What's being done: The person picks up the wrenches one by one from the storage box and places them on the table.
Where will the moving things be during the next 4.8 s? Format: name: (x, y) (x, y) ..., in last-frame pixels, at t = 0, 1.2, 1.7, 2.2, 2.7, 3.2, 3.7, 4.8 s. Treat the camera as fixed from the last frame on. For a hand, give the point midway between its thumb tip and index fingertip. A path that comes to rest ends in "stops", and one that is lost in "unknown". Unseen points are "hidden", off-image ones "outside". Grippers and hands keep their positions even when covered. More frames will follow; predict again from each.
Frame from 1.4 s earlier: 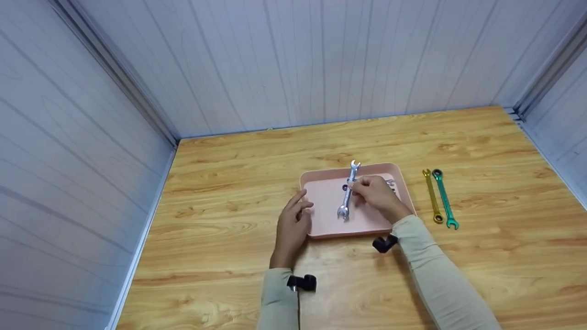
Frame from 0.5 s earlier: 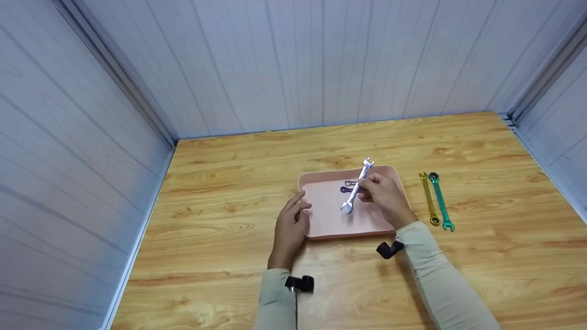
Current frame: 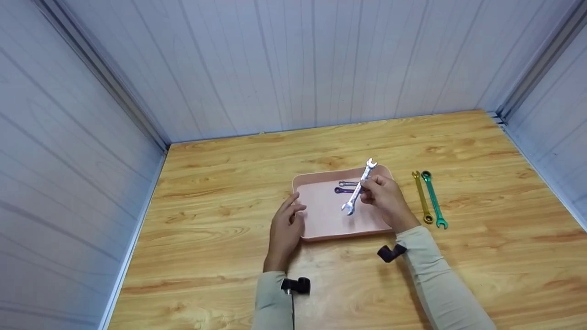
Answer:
large silver open-end wrench: (360, 186) (372, 189) (375, 189) (383, 190) (386, 190) (393, 189) (398, 189) (417, 189)
right hand: (360, 182) (371, 184) (373, 183) (382, 182) (384, 182) (391, 181) (396, 181) (416, 180)

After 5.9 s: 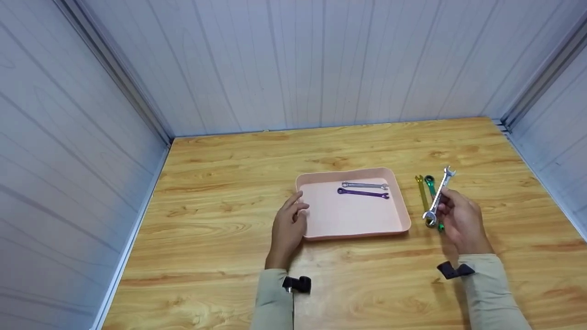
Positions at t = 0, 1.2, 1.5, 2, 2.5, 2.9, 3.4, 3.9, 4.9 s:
large silver open-end wrench: (439, 195) (454, 198) (459, 200) (461, 200) (460, 201) (456, 205) (451, 209) (450, 212) (448, 215)
right hand: (437, 188) (452, 191) (457, 193) (457, 193) (457, 194) (452, 199) stops

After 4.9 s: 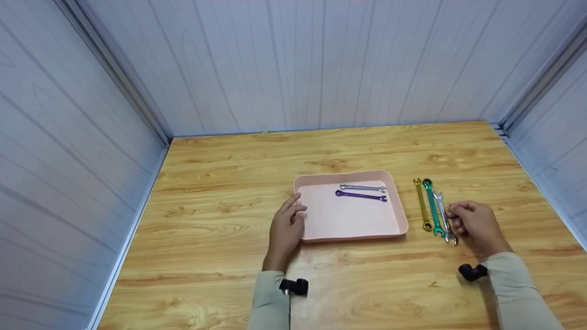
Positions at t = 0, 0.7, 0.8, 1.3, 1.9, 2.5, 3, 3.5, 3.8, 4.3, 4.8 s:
right hand: (446, 205) (450, 204) (451, 205) (457, 205) (466, 200) (435, 191) (416, 181) (399, 179) (392, 175) (381, 174) (371, 175)

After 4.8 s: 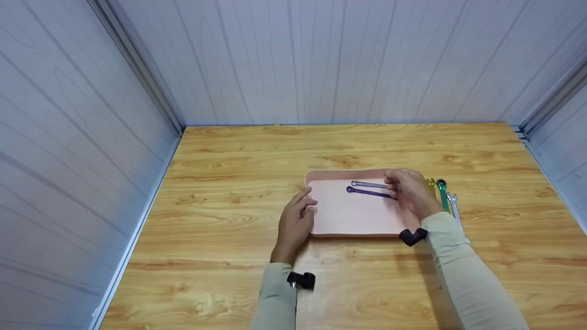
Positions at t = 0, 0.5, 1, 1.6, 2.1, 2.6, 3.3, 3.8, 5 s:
purple combination wrench: (372, 193) (372, 193) (372, 193) (373, 197) (372, 200) stops
right hand: (383, 172) (377, 177) (372, 182) (374, 193) (366, 193) (363, 198) (361, 200) (363, 202) (366, 195)

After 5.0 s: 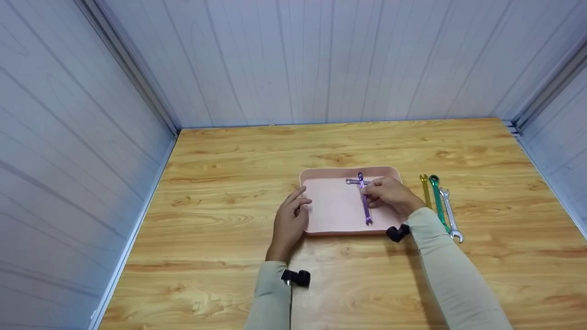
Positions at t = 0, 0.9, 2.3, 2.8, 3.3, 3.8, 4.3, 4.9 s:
purple combination wrench: (365, 199) (366, 196) (369, 193) (370, 192) (370, 193) (370, 192) (372, 191) (375, 189)
right hand: (360, 192) (362, 187) (363, 184) (365, 182) (365, 182) (364, 181) (366, 179) (370, 177)

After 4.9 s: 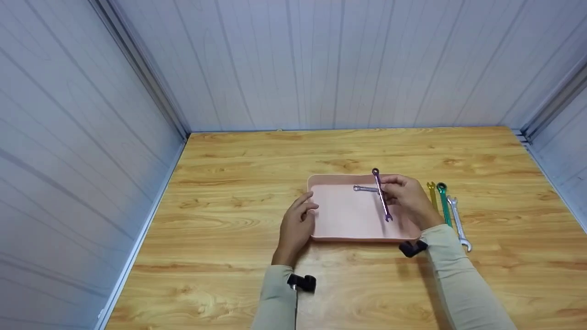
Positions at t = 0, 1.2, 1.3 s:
purple combination wrench: (382, 195) (408, 194) (410, 194)
right hand: (377, 183) (403, 182) (405, 182)

